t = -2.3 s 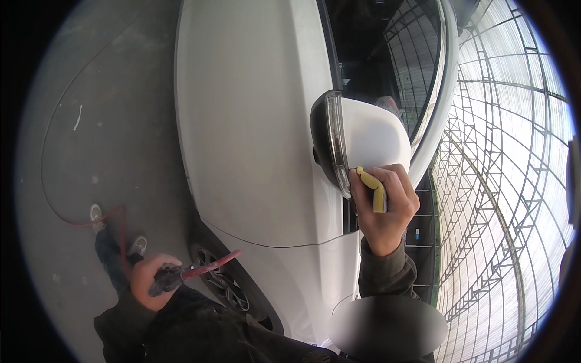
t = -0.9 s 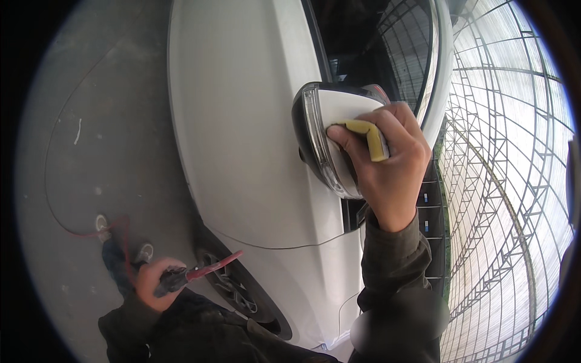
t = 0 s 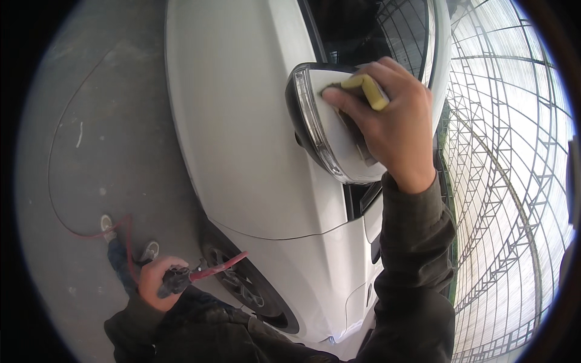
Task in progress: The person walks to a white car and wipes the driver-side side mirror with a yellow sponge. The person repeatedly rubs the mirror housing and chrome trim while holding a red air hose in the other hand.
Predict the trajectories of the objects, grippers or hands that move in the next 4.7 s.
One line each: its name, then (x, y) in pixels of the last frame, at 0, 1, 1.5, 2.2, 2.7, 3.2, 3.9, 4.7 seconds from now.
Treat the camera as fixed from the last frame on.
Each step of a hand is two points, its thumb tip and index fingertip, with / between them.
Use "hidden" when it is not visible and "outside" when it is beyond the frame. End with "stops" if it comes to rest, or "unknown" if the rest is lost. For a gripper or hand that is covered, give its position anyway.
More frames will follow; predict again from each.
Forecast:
yellow and grey sanding sponge: (363, 93) (366, 156) (362, 114) (364, 184) (353, 155) (368, 152) (374, 167) (368, 189)
air blow gun with red nozzle and hose: (186, 277) (190, 279) (189, 276) (158, 269) (149, 257) (137, 241) (124, 236) (125, 226)
left hand: (185, 281)/(182, 268) (191, 284)/(186, 272) (191, 282)/(186, 269) (167, 276)/(161, 262) (153, 266)/(150, 252) (139, 252)/(137, 239) (130, 248)/(128, 236) (137, 244)/(131, 242)
right hand: (331, 94)/(353, 85) (337, 154)/(362, 143) (330, 117)/(360, 103) (315, 194)/(326, 169) (283, 172)/(300, 131) (329, 166)/(350, 130) (354, 167)/(373, 143) (332, 167)/(364, 150)

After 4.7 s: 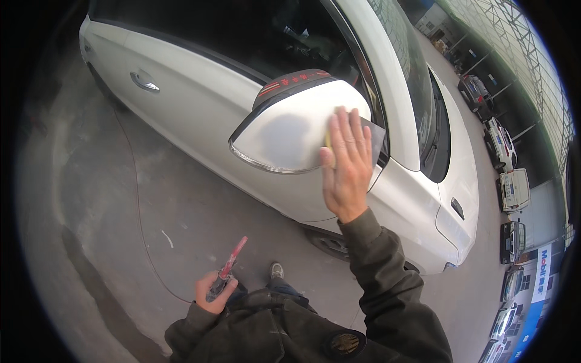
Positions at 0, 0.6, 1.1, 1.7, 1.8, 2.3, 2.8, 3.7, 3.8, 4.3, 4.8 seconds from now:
yellow and grey sanding sponge: (356, 142) (386, 221) (350, 242) (322, 262) (316, 265) (310, 257) (274, 278) (301, 266) (299, 273) (293, 280) (301, 292)
air blow gun with red nozzle and hose: (221, 277) (224, 255) (238, 268) (310, 288) (313, 290) (290, 289) (268, 288) (265, 281) (265, 281) (258, 281) (275, 283)
left hand: (235, 282)/(232, 284) (242, 259)/(235, 270) (257, 268)/(253, 279) (318, 282)/(311, 275) (322, 285)/(314, 274) (300, 288)/(294, 282) (278, 291)/(267, 285) (278, 281)/(273, 277) (278, 280)/(272, 276) (275, 283)/(264, 271) (285, 286)/(275, 278)
right hand: (311, 149)/(324, 115) (403, 226)/(392, 200) (369, 231)/(348, 222) (328, 234)/(311, 241) (320, 239)/(304, 246) (312, 250)/(304, 243) (283, 305)/(276, 269) (299, 266)/(294, 255) (297, 273)/(291, 262) (315, 257)/(301, 260) (299, 285)/(283, 278)

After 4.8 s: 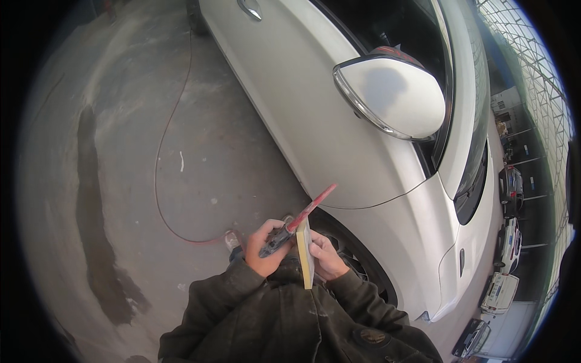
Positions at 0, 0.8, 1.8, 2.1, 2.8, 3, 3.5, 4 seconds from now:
yellow and grey sanding sponge: (305, 254) (395, 188) (415, 126) stops
air blow gun with red nozzle and hose: (285, 232) (294, 237) (301, 234) (308, 233) (310, 231) (311, 230) (308, 228) (308, 226)
left hand: (293, 240)/(288, 228) (301, 242)/(298, 229) (302, 240)/(298, 226) (308, 237)/(304, 225) (310, 234)/(305, 223) (310, 234)/(306, 223) (308, 232)/(304, 221) (308, 230)/(304, 219)
right hand: (309, 245)/(292, 234) (396, 185)/(393, 173) (403, 123)/(414, 112) (401, 131)/(414, 115) (395, 123)/(409, 117) (396, 128)/(414, 116) (401, 124)/(416, 117) (394, 121)/(411, 116)

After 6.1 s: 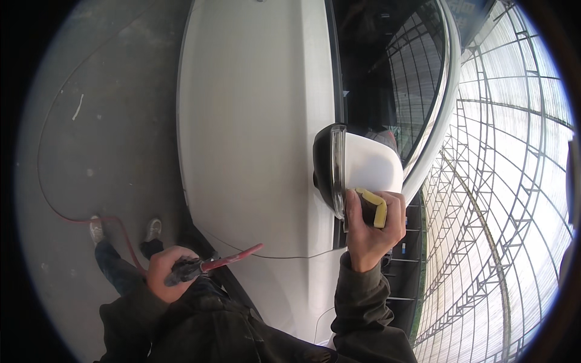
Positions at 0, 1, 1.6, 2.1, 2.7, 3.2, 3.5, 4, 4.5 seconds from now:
yellow and grey sanding sponge: (371, 206) (374, 203) (374, 198) (373, 194) (375, 190) (375, 180) (374, 178) (373, 203) (365, 196)
right hand: (347, 195)/(370, 194) (350, 190)/(372, 195) (349, 185)/(369, 193) (349, 181)/(368, 189) (352, 180)/(373, 185) (355, 166)/(372, 173) (355, 168)/(373, 176) (349, 194)/(373, 196) (347, 186)/(360, 187)

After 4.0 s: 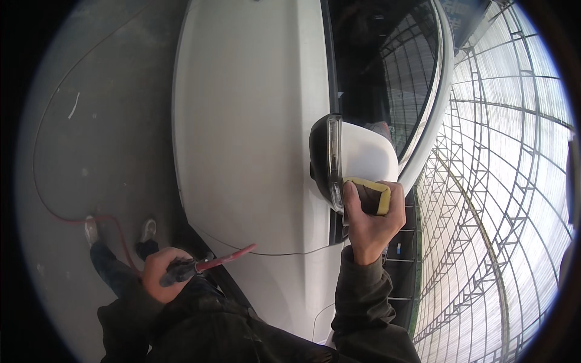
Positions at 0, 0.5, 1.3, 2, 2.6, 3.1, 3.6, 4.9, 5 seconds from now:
yellow and grey sanding sponge: (370, 195) (363, 188) (366, 184) (364, 191) (242, 269) (158, 283) (204, 281) (237, 291) (233, 293)
air blow gun with red nozzle and hose: (190, 269) (191, 267) (192, 264) (192, 265) (160, 262) (109, 256) (131, 243) (186, 275) (188, 279)
left hand: (193, 273)/(187, 261) (193, 271)/(188, 260) (194, 270)/(189, 258) (192, 269)/(190, 258) (170, 268)/(165, 260) (133, 271)/(128, 253) (149, 253)/(139, 252) (208, 281)/(200, 276) (209, 283)/(201, 281)
right hand: (347, 187)/(370, 189) (345, 178)/(357, 179) (351, 178)/(361, 176) (348, 185)/(358, 184) (230, 264)/(242, 257) (155, 292)/(150, 264) (205, 281)/(205, 267) (238, 300)/(225, 269) (232, 300)/(217, 270)

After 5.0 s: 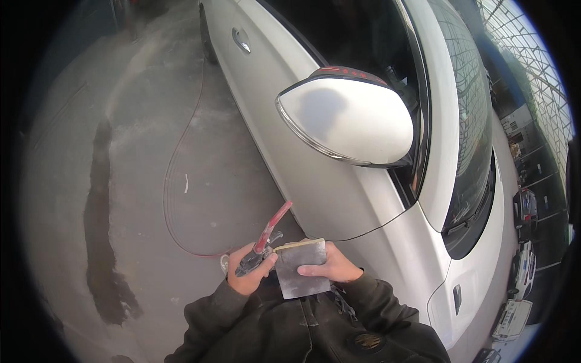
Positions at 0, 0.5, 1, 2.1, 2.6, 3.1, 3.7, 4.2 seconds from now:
yellow and grey sanding sponge: (302, 268) (375, 165) (367, 128) (377, 133) (381, 132) (387, 130) (376, 122) (374, 118)
air blow gun with red nozzle and hose: (258, 253) (284, 265) (286, 266) (291, 267) stops
left hand: (275, 256)/(271, 256) (296, 270)/(291, 253) (293, 271)/(289, 254) (296, 270)/(290, 256) stops
right hand: (298, 273)/(288, 249) (357, 171)/(369, 152) (350, 129)/(366, 112) (357, 129)/(368, 126) (360, 130)/(371, 126) (366, 128)/(378, 128) (353, 120)/(368, 119) (353, 119)/(367, 117)

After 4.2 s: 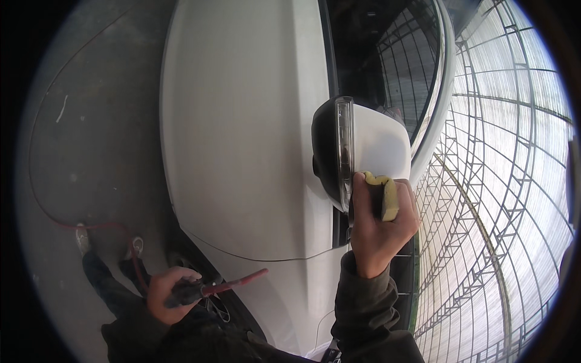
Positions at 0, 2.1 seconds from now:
yellow and grey sanding sponge: (382, 194) (311, 251)
air blow gun with red nozzle and hose: (195, 291) (162, 274)
left hand: (200, 296)/(196, 279) (176, 277)/(170, 272)
right hand: (355, 177)/(374, 188) (286, 253)/(303, 243)

